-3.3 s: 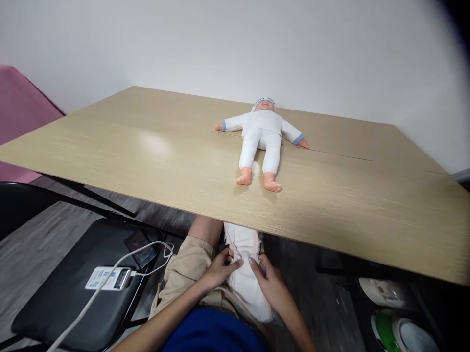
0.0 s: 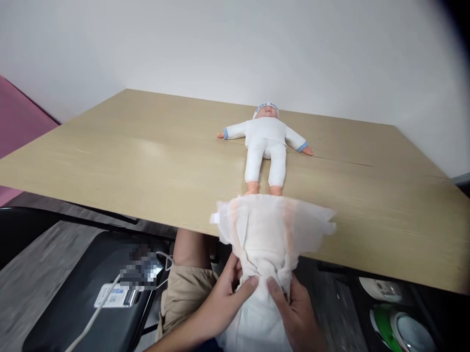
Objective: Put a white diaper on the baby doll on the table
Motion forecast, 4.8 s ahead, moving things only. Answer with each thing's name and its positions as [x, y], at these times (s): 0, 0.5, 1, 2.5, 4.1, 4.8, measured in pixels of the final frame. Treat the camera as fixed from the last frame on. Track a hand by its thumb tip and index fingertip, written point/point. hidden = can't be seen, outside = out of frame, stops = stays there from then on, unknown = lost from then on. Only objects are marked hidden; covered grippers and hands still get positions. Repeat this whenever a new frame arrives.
white diaper: [263, 269] [259, 263] [254, 249] [250, 231] [258, 170] [261, 163]
baby doll in white outfit: [266, 139] [266, 139] [266, 139] [267, 140] [264, 124] [264, 132]
left hand: [257, 276]/[249, 246] [252, 266]/[245, 251] [239, 265]/[236, 250] [276, 189]/[285, 189] [289, 128]/[290, 116] [247, 172]/[256, 158]
right hand: [267, 279]/[263, 266] [293, 264]/[294, 263] [246, 232]/[243, 210] [244, 234]/[241, 205] [262, 153]/[258, 147] [284, 171]/[273, 168]

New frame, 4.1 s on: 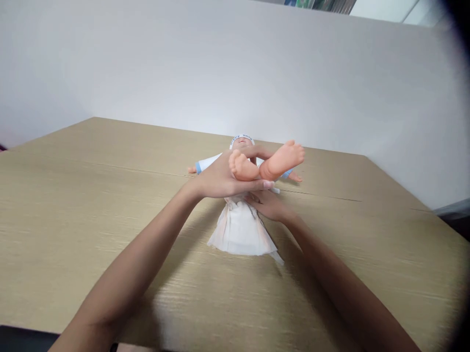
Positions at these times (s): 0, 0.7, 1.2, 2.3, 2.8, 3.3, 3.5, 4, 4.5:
white diaper: [242, 220] [243, 223] [243, 223] [244, 222] [250, 193] [245, 195] [244, 213] [248, 217] [246, 222]
baby doll in white outfit: [244, 171] [244, 179] [243, 180] [242, 200] stops
left hand: [275, 188]/[273, 167] [226, 234]/[237, 212] [207, 237]/[230, 222] [225, 236]/[228, 227] [235, 177]/[231, 182] [231, 171]/[233, 178] [230, 185]/[230, 193] [255, 185]/[250, 183] [272, 211]/[265, 195]
right hand: [245, 196]/[241, 187] [274, 226]/[259, 220] [276, 232]/[264, 228] [258, 249]/[254, 222] [271, 185]/[266, 188] unknown

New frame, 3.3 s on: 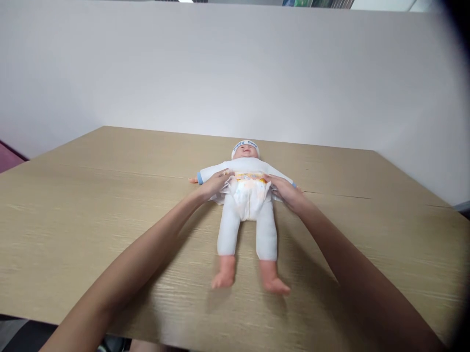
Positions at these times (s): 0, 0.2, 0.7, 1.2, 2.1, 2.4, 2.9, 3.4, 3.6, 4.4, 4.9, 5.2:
white diaper: [249, 196] [247, 214] [252, 218] [250, 222] [249, 218] [243, 216] [241, 220] [242, 221] [241, 219] [236, 225] [237, 228] [239, 229]
left hand: [235, 173]/[237, 179] [234, 186]/[234, 194] [258, 185]/[253, 184] [276, 211]/[269, 195] [246, 206]/[245, 185] [217, 208]/[215, 193] [217, 216]/[214, 206] [214, 214]/[210, 204] [209, 205]/[210, 200] [214, 192]/[214, 190] stops

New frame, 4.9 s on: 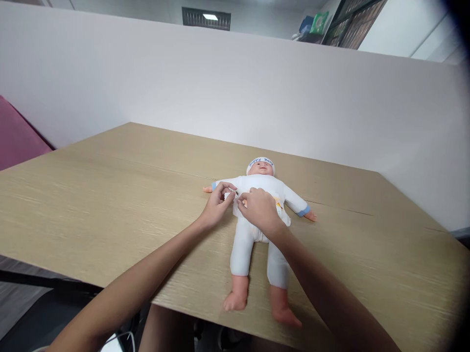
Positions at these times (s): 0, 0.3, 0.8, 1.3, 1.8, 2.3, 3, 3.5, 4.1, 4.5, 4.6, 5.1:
white diaper: [257, 221] [258, 221] [260, 220] [261, 220] [260, 215] [262, 215] [260, 208] stops
left hand: [237, 191]/[235, 190] [237, 191]/[235, 190] [257, 191]/[255, 189] [251, 198]/[246, 192] [250, 197]/[245, 199] [256, 246]/[248, 243] [256, 227]/[248, 227] [255, 227]/[246, 228] [257, 223]/[245, 209] [256, 225]/[246, 216] [257, 225]/[249, 219] [252, 220]/[250, 217]
right hand: [241, 200]/[242, 202] [240, 204]/[241, 198] [246, 203]/[247, 183] [254, 197]/[250, 184] [270, 196]/[258, 188] [273, 245]/[272, 244] [262, 235]/[264, 232] [262, 238]/[262, 230] [267, 229]/[273, 226] [271, 228]/[272, 228] [270, 229]/[270, 231] [274, 226]/[276, 232]

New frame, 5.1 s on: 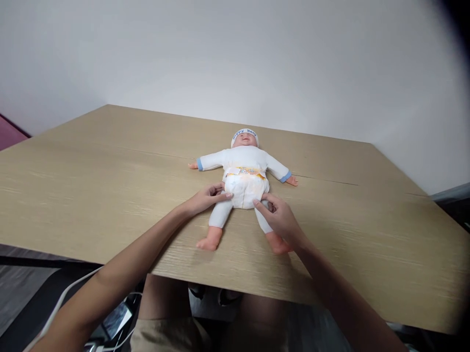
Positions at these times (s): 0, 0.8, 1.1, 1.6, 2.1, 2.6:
left hand: [232, 196]/[233, 194] [230, 199]/[230, 196] [230, 199]/[230, 196] [229, 196]/[229, 196] [229, 195]/[230, 195] [213, 171]/[212, 168]
right hand: [254, 200]/[258, 206] [257, 200]/[263, 203] [258, 200]/[265, 204] [258, 200]/[266, 204] [259, 198]/[265, 199] [282, 184]/[284, 179]

